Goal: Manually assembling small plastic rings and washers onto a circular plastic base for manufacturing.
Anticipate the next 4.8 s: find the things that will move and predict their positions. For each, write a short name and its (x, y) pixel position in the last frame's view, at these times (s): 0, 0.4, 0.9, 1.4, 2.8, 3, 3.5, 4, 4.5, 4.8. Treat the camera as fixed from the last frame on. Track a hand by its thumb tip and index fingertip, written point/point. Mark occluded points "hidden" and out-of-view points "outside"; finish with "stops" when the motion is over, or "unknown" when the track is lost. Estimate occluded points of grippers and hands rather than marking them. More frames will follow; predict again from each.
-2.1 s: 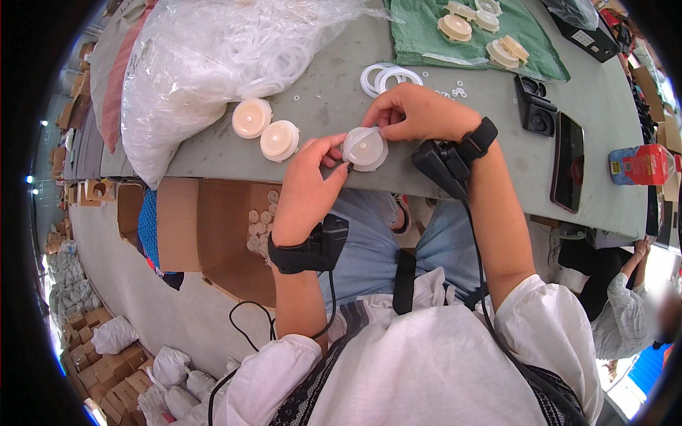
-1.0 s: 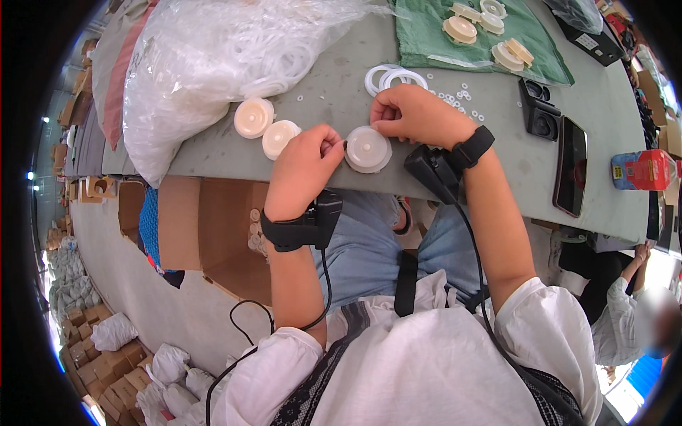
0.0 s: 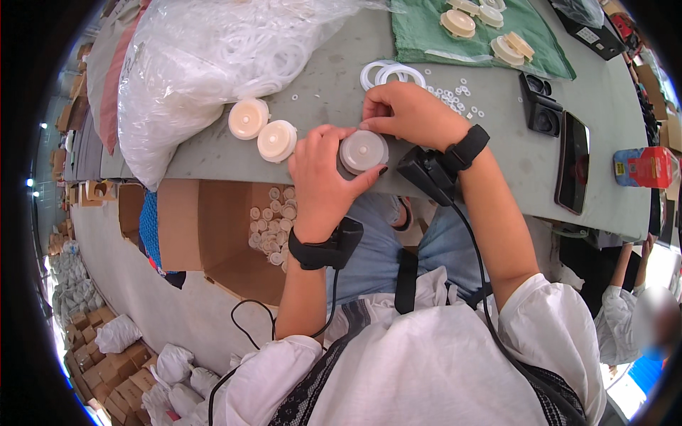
translucent round plastic base: (363, 152) (282, 207) hidden hidden hidden hidden hidden hidden hidden hidden
cream round plastic base: (276, 141) (276, 141) (281, 134) (251, 226) hidden hidden hidden hidden hidden hidden
left hand: (373, 169)/(347, 134) (289, 215)/(274, 183) (302, 140)/(269, 120) (263, 232)/(243, 203) (259, 206)/(247, 188) (340, 146)/(341, 132) (341, 136)/(339, 127) stops

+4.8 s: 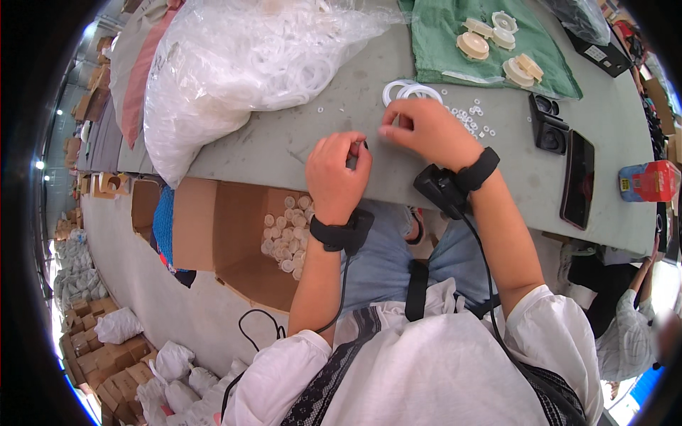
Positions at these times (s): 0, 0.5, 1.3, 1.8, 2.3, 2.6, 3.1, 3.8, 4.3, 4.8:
cream round plastic base: (472, 46) (475, 46) (411, 153) (411, 153) (411, 153) (411, 153) (411, 153) (410, 151) (410, 151) (406, 157)
white plastic ring: hidden hidden (425, 103) (432, 101) (433, 103) (426, 109) (410, 155) (408, 146) (410, 150) hidden
left hand: (361, 150)/(362, 141) (364, 151)/(365, 143) (368, 150)/(367, 142) (370, 150)/(369, 140) (369, 149)/(368, 141) (378, 143)/(374, 127) (395, 155)/(391, 146) (385, 146)/(384, 141) (387, 141)/(384, 132) (415, 173)/(395, 139)
right hand: (391, 130)/(392, 121) (462, 50)/(470, 36) (428, 125)/(433, 98) (445, 100)/(452, 97) (442, 98)/(448, 93) (437, 97)/(443, 96) (418, 143)/(432, 143) (423, 136)/(424, 134) (420, 130)/(421, 120) (425, 123)/(425, 116)

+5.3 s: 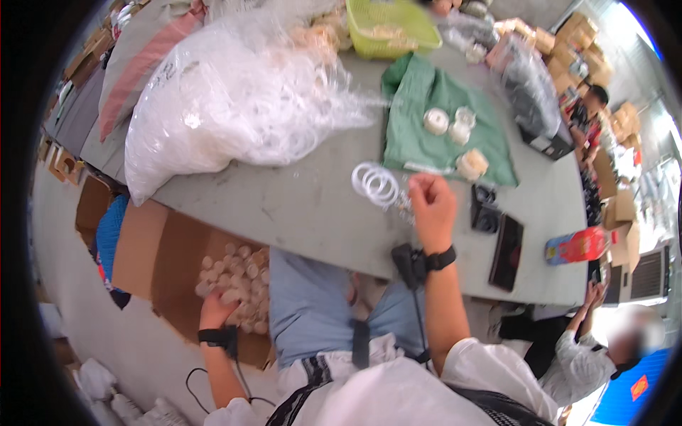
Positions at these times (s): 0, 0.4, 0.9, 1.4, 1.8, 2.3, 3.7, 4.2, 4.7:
green plastic basket: (391, 28) (391, 28) (390, 24) (393, 25) (416, 40) (411, 67) (402, 48) (447, 15) (398, 32)
bunch of cream plastic bases: (388, 35) (388, 35) (387, 35) (392, 40) (412, 54) (425, 73) (383, 119) (378, 119) (378, 119)
left hand: (236, 306)/(223, 293) (265, 322)/(257, 316) (276, 330)/(277, 331) (264, 333)/(264, 332) (259, 279)/(259, 277) (375, 179)/(369, 151) (365, 127)/(333, 98) (363, 130)/(335, 101) (366, 138)/(347, 112)
right hand: (409, 184)/(411, 181) (430, 154)/(431, 150) (410, 34)/(402, 44) (407, 49)/(400, 48) (441, 73)/(436, 69) (434, 107)/(449, 89) (464, 110)/(478, 95) (458, 61)/(457, 54) (419, 52)/(420, 56)

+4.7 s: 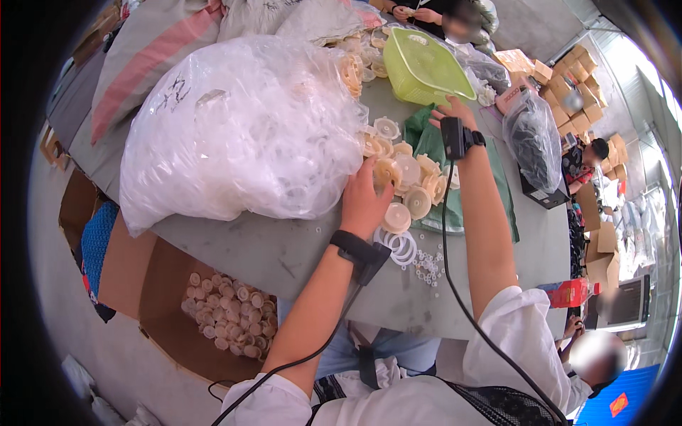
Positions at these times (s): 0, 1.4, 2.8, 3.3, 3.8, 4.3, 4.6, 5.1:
cream round plastic base: (385, 174) (390, 288) (370, 277) (375, 273) (373, 273) stops
white plastic ring: hidden (413, 253) (369, 276) (374, 272) (372, 273) (370, 272) hidden hidden
left hand: (390, 187)/(373, 157) (381, 269)/(376, 245) (344, 279)/(346, 268) (348, 276)/(350, 266) (349, 275)/(354, 261) (348, 267)/(348, 263) (348, 262)/(344, 260) (351, 257)/(345, 261)
right hand: (447, 96)/(445, 98) (431, 250)/(429, 246) (388, 287)/(383, 269) (391, 272)/(387, 261) (388, 263)/(387, 259) stops

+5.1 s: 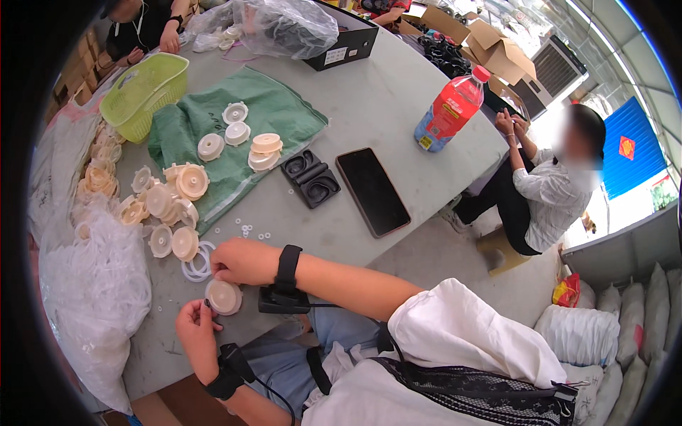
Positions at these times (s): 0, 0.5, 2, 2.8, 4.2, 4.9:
cream round plastic base: (223, 295) (222, 300) (229, 294) (242, 416) hidden hidden
cream round plastic base: (184, 244) (184, 244) (184, 244) (184, 244) (183, 281) (216, 308)
white plastic ring: hidden hidden hidden (203, 256) (202, 271) (215, 294)
left hand: (203, 301)/(208, 306) (204, 308)/(206, 311) (248, 303)/(212, 285) (252, 417)/(230, 411) (165, 287)/(179, 268) (238, 319)/(207, 298)
right hand: (219, 280)/(220, 275) (219, 282)/(215, 278) (240, 284)/(218, 278) (215, 250)/(214, 235) (204, 248)/(203, 247) (207, 272)/(207, 273)

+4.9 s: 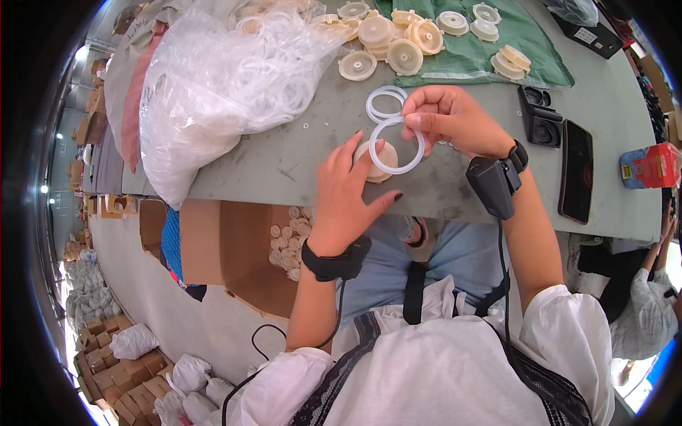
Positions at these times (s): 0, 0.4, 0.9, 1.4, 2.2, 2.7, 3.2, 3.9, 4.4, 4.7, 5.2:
cream round plastic base: (376, 160) (374, 160) (374, 160) (375, 156) (376, 156) (377, 158) (376, 159) (373, 162) (375, 166) (382, 168) (387, 170)
white plastic ring: (396, 145) (376, 147) (371, 157) (377, 161) (379, 160) (377, 157) (377, 158) (373, 161) (375, 165) hidden hidden
left hand: (390, 185)/(376, 144) (360, 164)/(354, 152) (364, 176)/(348, 150) (363, 176)/(356, 154) (359, 167)/(352, 162) (358, 160)/(351, 158) (350, 157)/(351, 150) (353, 149)/(353, 150) (351, 160)/(352, 148) (357, 183)/(356, 149) (368, 193)/(368, 155)
right hand: (408, 118)/(402, 120) (396, 140)/(392, 136) (391, 161)/(389, 147) (398, 164)/(384, 139) (394, 151)/(387, 141) (391, 142)/(390, 139) (386, 138)/(390, 134) (385, 143)/(386, 138) (386, 147)/(385, 141) stops

